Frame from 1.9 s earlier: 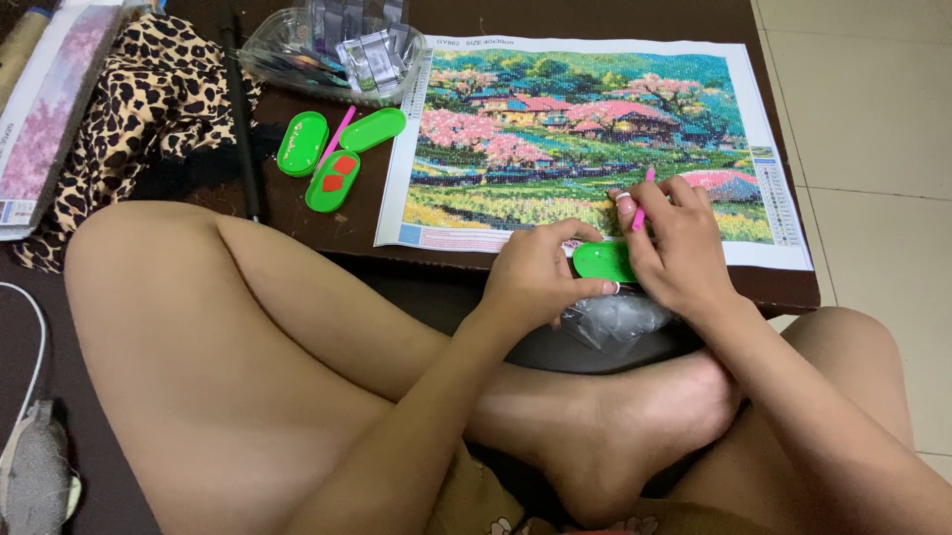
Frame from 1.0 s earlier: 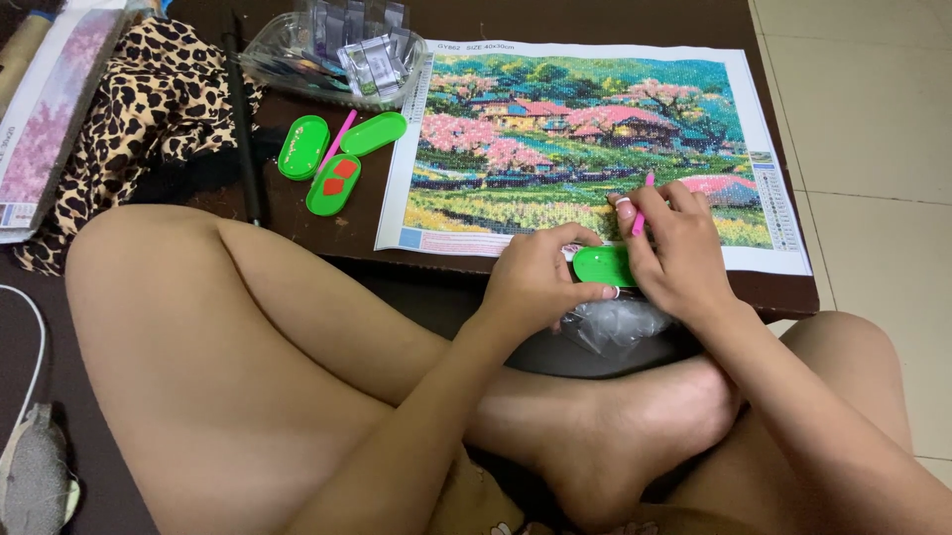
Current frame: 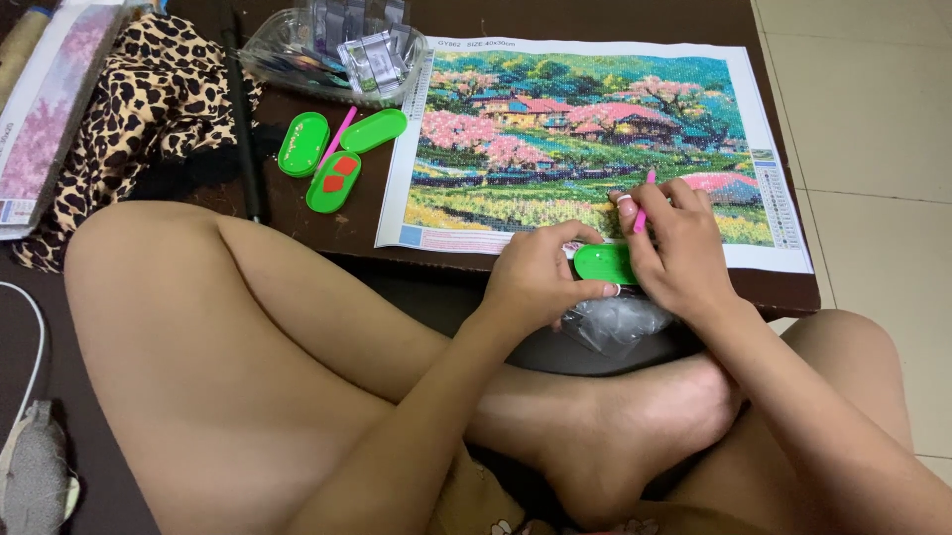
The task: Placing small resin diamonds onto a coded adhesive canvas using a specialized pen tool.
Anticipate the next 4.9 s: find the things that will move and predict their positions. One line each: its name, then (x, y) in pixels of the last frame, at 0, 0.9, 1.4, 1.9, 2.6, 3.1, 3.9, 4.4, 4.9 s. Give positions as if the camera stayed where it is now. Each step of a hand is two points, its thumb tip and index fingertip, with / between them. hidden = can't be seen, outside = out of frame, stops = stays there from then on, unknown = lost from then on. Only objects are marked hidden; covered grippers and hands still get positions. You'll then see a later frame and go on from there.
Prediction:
right hand: (624, 206)/(623, 209) (616, 207)/(606, 205) (613, 213)/(604, 208) (613, 213)/(604, 210) (617, 211)/(609, 208) (617, 212)/(610, 209) (616, 212)/(609, 208) (609, 215)/(605, 212) (605, 217)/(604, 212)

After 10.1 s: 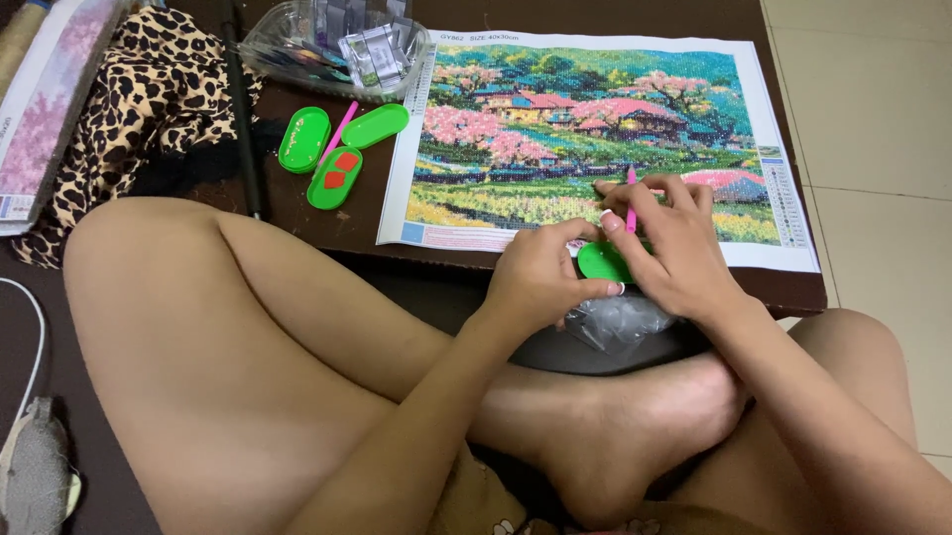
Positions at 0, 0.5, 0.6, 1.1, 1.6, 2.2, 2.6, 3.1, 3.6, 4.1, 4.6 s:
green oval plastic tray: (610, 263) (607, 264) (607, 264) (616, 262) (616, 255) (613, 270) (618, 245) (635, 238) (689, 230) (769, 226) (761, 221)
pink diamond painting pen: (631, 201) (625, 203) (626, 203) (650, 196) (686, 224) (671, 255) (672, 240) (690, 239) (748, 239) (833, 239) (823, 239)
left hand: (611, 289)/(601, 247) (613, 292)/(602, 248) (613, 291)/(603, 246) (609, 289)/(601, 246) (604, 284)/(596, 242) (587, 293)/(594, 248) (564, 203)/(559, 165) (552, 128)/(509, 95) (610, 105)/(570, 64) (664, 73)/(620, 33) (719, 112)/(678, 71)
right hand: (604, 218)/(605, 206) (598, 223)/(600, 210) (597, 223)/(599, 209) (621, 210)/(624, 198) (621, 246)/(642, 212) (614, 307)/(626, 252) (617, 275)/(633, 240) (632, 266)/(651, 238) (672, 260)/(705, 236) (754, 254)/(788, 237) (748, 249)/(781, 233)

